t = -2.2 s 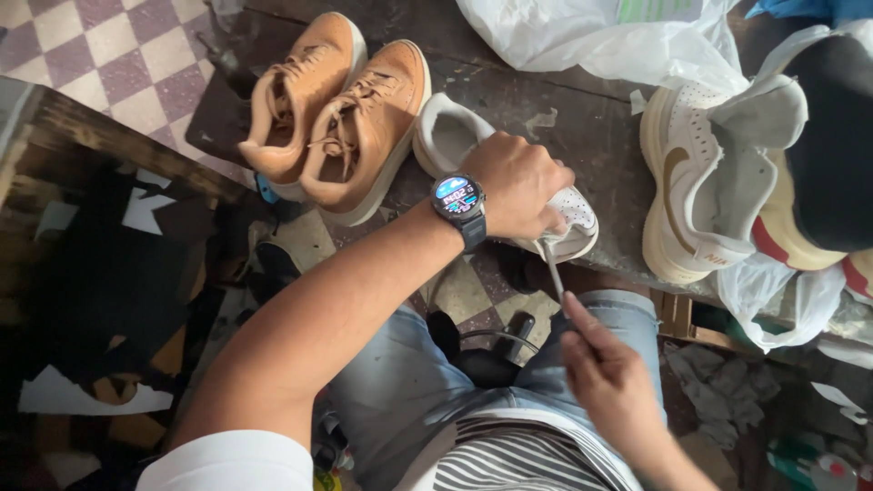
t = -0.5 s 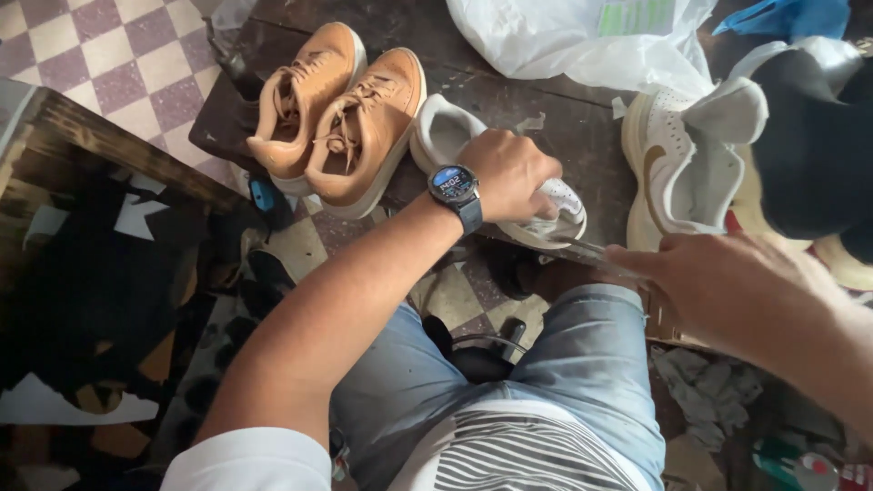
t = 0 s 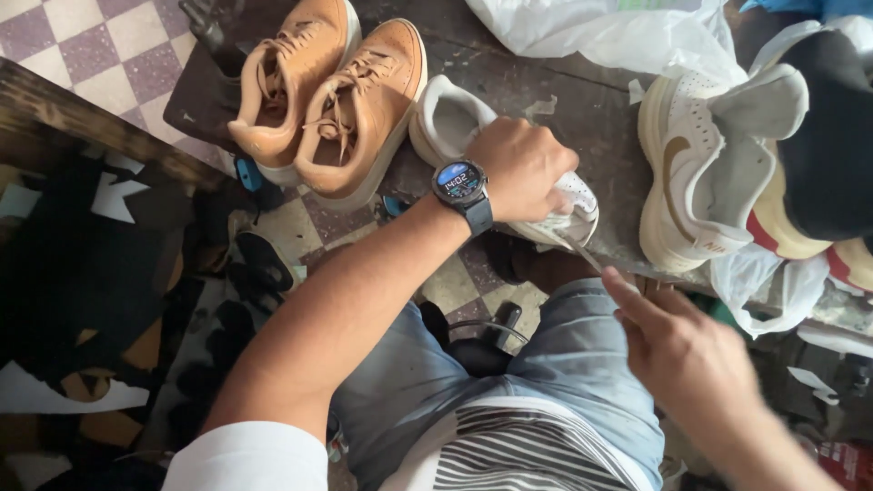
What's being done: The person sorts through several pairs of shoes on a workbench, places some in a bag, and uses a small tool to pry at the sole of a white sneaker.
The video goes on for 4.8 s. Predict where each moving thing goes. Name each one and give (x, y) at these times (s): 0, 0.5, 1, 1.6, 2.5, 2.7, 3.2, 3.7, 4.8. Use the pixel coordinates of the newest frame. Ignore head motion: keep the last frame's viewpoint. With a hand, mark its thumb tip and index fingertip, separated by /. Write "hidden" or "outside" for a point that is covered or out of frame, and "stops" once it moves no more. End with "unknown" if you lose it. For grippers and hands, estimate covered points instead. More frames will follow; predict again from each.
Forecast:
white sneaker with gold swoosh: (507, 168) (513, 170) (509, 171) (507, 171) (512, 171) (522, 157) (530, 233) (541, 437) (557, 466)
screwdriver with black and orange handle: (604, 276) (629, 273) (603, 272) (618, 268) (624, 276) (644, 211) (600, 143) stops
left hand: (568, 200)/(546, 181) (572, 214)/(552, 181) (566, 213)/(554, 184) (562, 211)/(582, 164) (564, 205)/(582, 177) (582, 175)/(590, 149) (490, 175)/(490, 183) (545, 294)/(584, 261) (574, 331)/(596, 308)
right hand: (623, 319)/(605, 270) (659, 330)/(626, 266) (619, 312)/(603, 264) (649, 316)/(618, 269) (634, 326)/(626, 265) (633, 268)/(650, 202) (564, 262)/(580, 168) (621, 346)/(621, 283) (568, 398)/(552, 325)

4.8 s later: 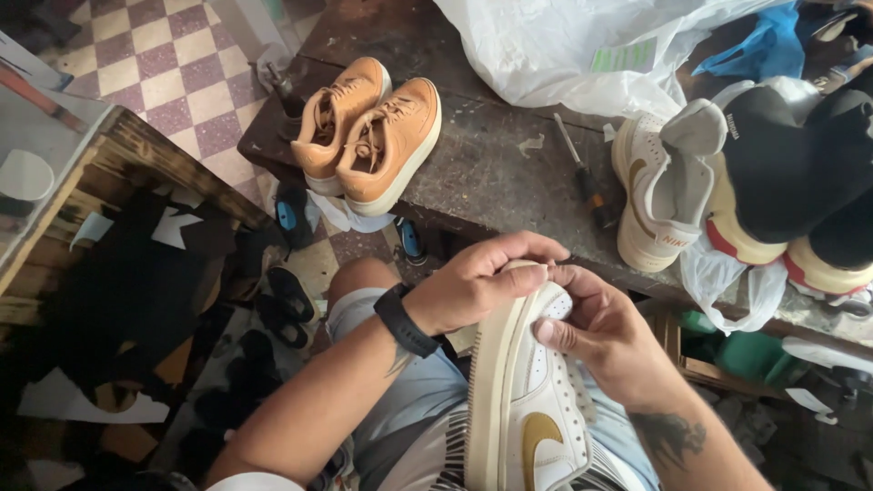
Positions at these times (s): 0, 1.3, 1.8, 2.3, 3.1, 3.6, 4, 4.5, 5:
white sneaker with gold swoosh: (529, 389) (530, 407) (538, 378) (533, 398) (524, 399) (535, 400) (532, 401) (537, 373) (533, 383)
left hand: (539, 272)/(559, 263) (546, 285)/(557, 294) (569, 248)/(582, 264) (577, 291)/(603, 283) (531, 299)/(527, 303) (544, 318)/(520, 310) (540, 328)/(529, 331) (544, 268)/(577, 240) (552, 281)/(570, 285)
right hand: (536, 329)/(527, 280) (562, 358)/(565, 347) (560, 300)/(563, 287) (548, 327)/(550, 301) (530, 334)/(534, 318) (542, 335)/(546, 319) (540, 360)/(555, 348) (566, 312)/(567, 295) (565, 339)/(565, 324)

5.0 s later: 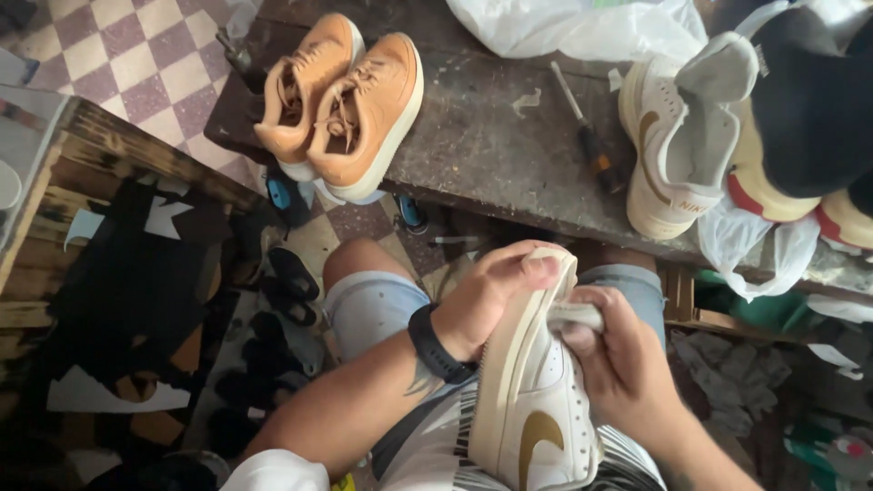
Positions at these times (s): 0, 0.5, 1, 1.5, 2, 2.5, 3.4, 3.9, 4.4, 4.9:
white sneaker with gold swoosh: (536, 378) (528, 355) (512, 276) (546, 290) (557, 292) (569, 308) (590, 305) (582, 302) (579, 307) (552, 293)
left hand: (551, 267)/(573, 266) (525, 241)/(564, 235) (460, 205)/(491, 170) (492, 229)/(524, 207) (500, 246)/(540, 230) (508, 244)/(553, 235) (579, 295)/(577, 238) (535, 274)/(568, 212) (525, 198)/(561, 202) (493, 160)/(522, 180)
right hand: (569, 329)/(569, 310) (594, 332)/(607, 270) (593, 334)/(561, 325) (672, 305)/(572, 301) (658, 344)/(580, 316) (628, 381)/(564, 347) (602, 348)/(537, 270) (625, 266)/(551, 292) (679, 253)/(550, 232) (673, 257)/(561, 268)

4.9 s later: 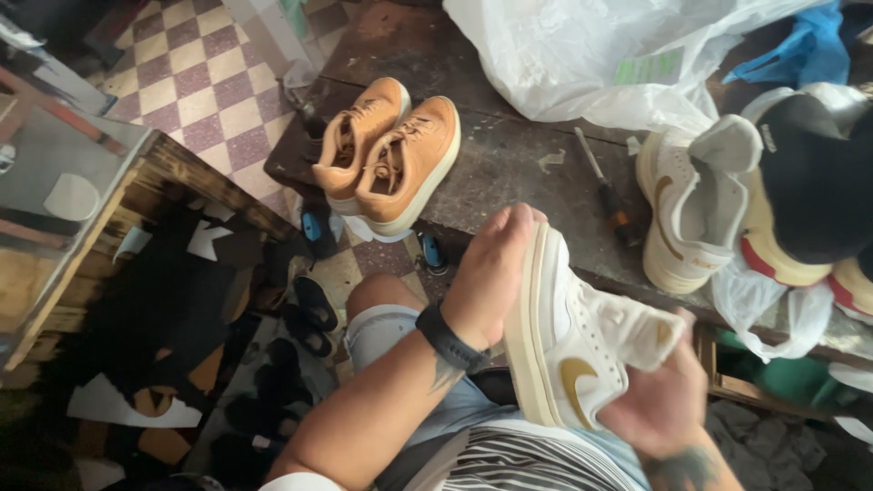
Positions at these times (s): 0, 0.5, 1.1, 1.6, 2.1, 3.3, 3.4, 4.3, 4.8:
white sneaker with gold swoosh: (570, 334) (554, 282) (558, 278) (570, 276) (551, 266) (579, 321) (579, 319) (500, 235) (522, 198)
screwdriver with black and orange handle: (603, 184) (603, 184) (603, 184) (603, 184) (603, 184) (603, 184) (603, 184) (603, 184) (624, 273)
left hand: (522, 210)/(546, 229) (439, 153)/(487, 172) (512, 217)/(474, 168) (528, 231)/(507, 169) (557, 307)/(515, 211) (592, 277)/(567, 178) (592, 275)/(568, 179) (537, 211)/(550, 159) (529, 240)/(539, 180)
right hand: (686, 310)/(579, 313) (592, 380)/(584, 322) (600, 352)/(580, 301) (570, 369)/(603, 311) (546, 376)/(598, 315) (611, 329)/(569, 306) (609, 327)/(564, 317) (587, 244)/(608, 208) (627, 318)/(638, 274)

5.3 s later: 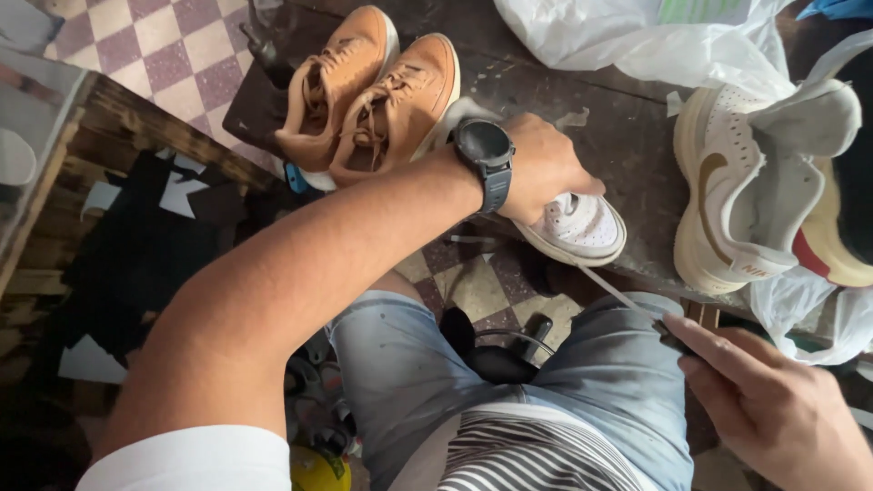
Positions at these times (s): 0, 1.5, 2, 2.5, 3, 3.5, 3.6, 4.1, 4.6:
screwdriver with black and orange handle: (655, 322) (614, 278) (612, 281) (611, 272) (594, 265) (589, 258) stops
left hand: (543, 203)/(602, 191) (558, 199)/(615, 194) (559, 196)/(616, 194) (559, 193)/(616, 194) (559, 194)/(616, 191) (564, 191)/(618, 185) (565, 193)/(618, 183) (564, 207)/(613, 170) (544, 172)/(542, 165)
right hand: (691, 372)/(674, 314) (647, 313)/(609, 278) (644, 305)/(607, 274) (647, 302)/(602, 273) (634, 303)/(588, 268) (626, 295)/(581, 264) (639, 304)/(587, 260) (619, 303)/(576, 253) (634, 289)/(584, 243)

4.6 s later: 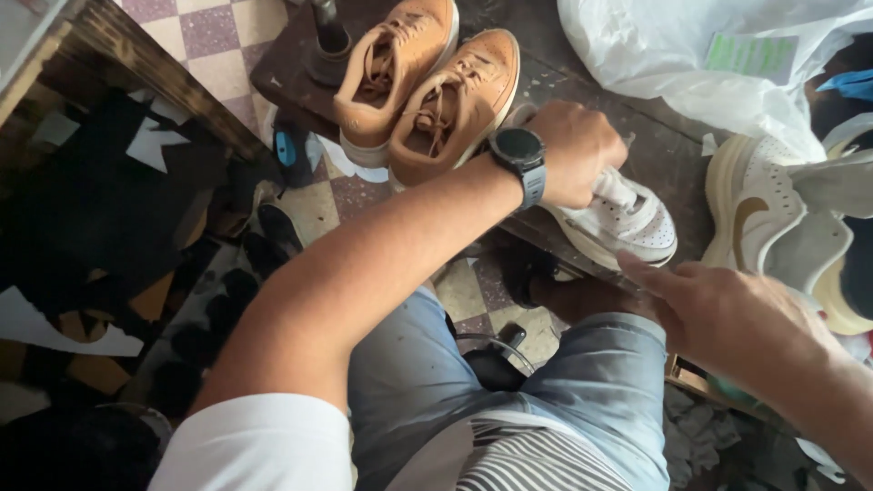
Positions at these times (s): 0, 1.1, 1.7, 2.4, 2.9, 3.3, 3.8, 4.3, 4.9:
white sneaker with gold swoosh: (589, 198) (577, 183) (578, 191) (576, 187) (579, 188) (583, 185) stops
screwdriver with black and orange handle: (633, 270) (630, 278) (657, 289) (663, 285) (642, 292) (641, 291) (648, 279) (602, 289) (646, 276)
left hand: (588, 185)/(587, 178) (587, 208)/(591, 183) (595, 233)/(593, 194) (611, 234)/(592, 194) (618, 224)/(601, 195) (619, 220)/(621, 188) (621, 221)/(617, 191) (631, 210)/(618, 189) (621, 214)/(625, 179)
right hand: (667, 309)/(621, 259) (639, 339)/(622, 279) (679, 334)/(656, 284) (718, 345)/(659, 279) (642, 324)/(635, 283) (641, 331)/(636, 284) (669, 327)/(644, 275) (598, 320)/(606, 285) (676, 316)/(645, 267)

